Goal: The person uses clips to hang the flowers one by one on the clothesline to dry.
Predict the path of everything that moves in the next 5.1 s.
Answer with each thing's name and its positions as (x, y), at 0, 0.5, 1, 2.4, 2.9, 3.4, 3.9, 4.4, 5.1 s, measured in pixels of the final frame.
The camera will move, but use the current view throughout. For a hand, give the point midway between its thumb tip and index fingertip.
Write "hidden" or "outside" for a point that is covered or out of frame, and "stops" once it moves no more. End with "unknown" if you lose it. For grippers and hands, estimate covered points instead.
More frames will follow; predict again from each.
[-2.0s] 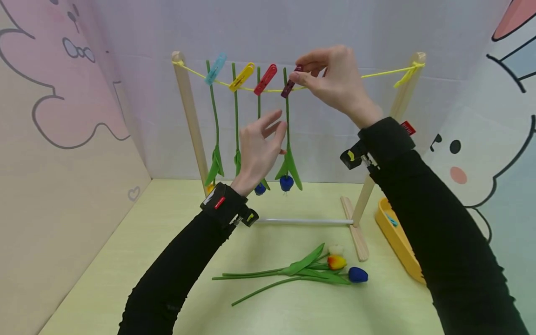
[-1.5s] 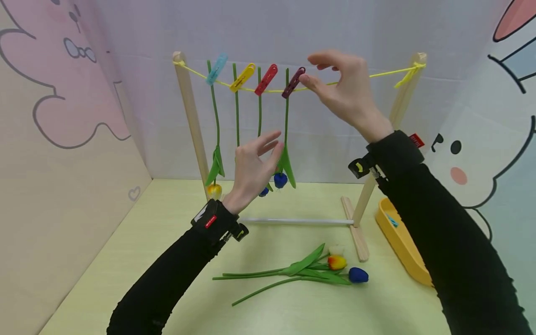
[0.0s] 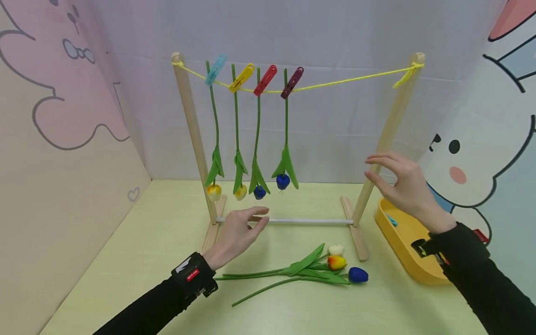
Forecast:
teal clip: (392, 221) (392, 221) (392, 221) hidden (409, 243) (408, 220) (399, 212) (372, 214) (346, 212)
left hand: (268, 216) (266, 234) (267, 243) unknown
right hand: (366, 170) (395, 192) (405, 207) unknown

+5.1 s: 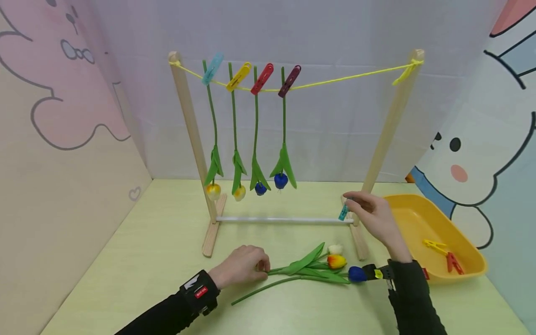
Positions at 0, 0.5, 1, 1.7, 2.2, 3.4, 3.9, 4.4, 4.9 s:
teal clip: (344, 211) (342, 217) (345, 218) (346, 210) (351, 207) (351, 176) (351, 158) (355, 142) (356, 126)
orange-red tulip: (289, 269) (288, 267) (288, 266) (284, 253) (284, 246) (292, 225) (295, 208) (297, 197) (299, 183)
left hand: (266, 276) (265, 276) (263, 269) (261, 252) (263, 242) (286, 219) (287, 209) (289, 195) (296, 178)
right hand: (345, 200) (344, 206) (349, 209) (351, 205) (360, 201) (359, 165) (358, 151) (362, 135) (362, 118)

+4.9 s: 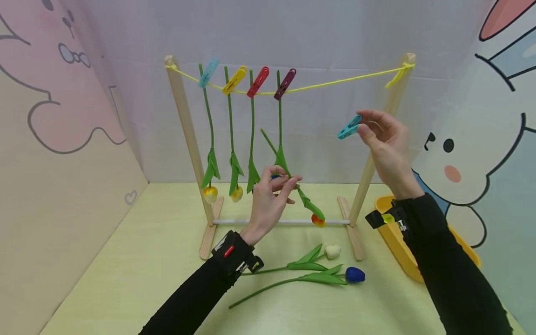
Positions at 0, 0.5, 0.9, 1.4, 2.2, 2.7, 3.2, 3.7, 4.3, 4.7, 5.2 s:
teal clip: (350, 128) (349, 110) (345, 95) (335, 74) (328, 66) (325, 71) (322, 73) (321, 75) stops
orange-red tulip: (295, 184) (299, 171) (303, 162) (306, 147) (308, 138) (307, 139) stops
left hand: (292, 180) (299, 168) (305, 160) (310, 145) (312, 131) (310, 131) stops
right hand: (356, 119) (355, 102) (349, 88) (339, 65) (332, 54) (330, 56) (326, 61) stops

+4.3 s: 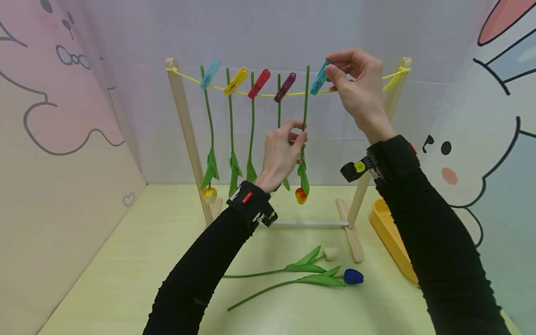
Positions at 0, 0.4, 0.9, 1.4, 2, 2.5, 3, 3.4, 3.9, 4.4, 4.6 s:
teal clip: (320, 78) (319, 78) (317, 80) (315, 82) stops
right hand: (324, 64) (323, 64) (322, 65) (321, 67) (318, 69) (318, 70) (316, 71) (317, 73) (318, 72) (317, 69) (318, 67)

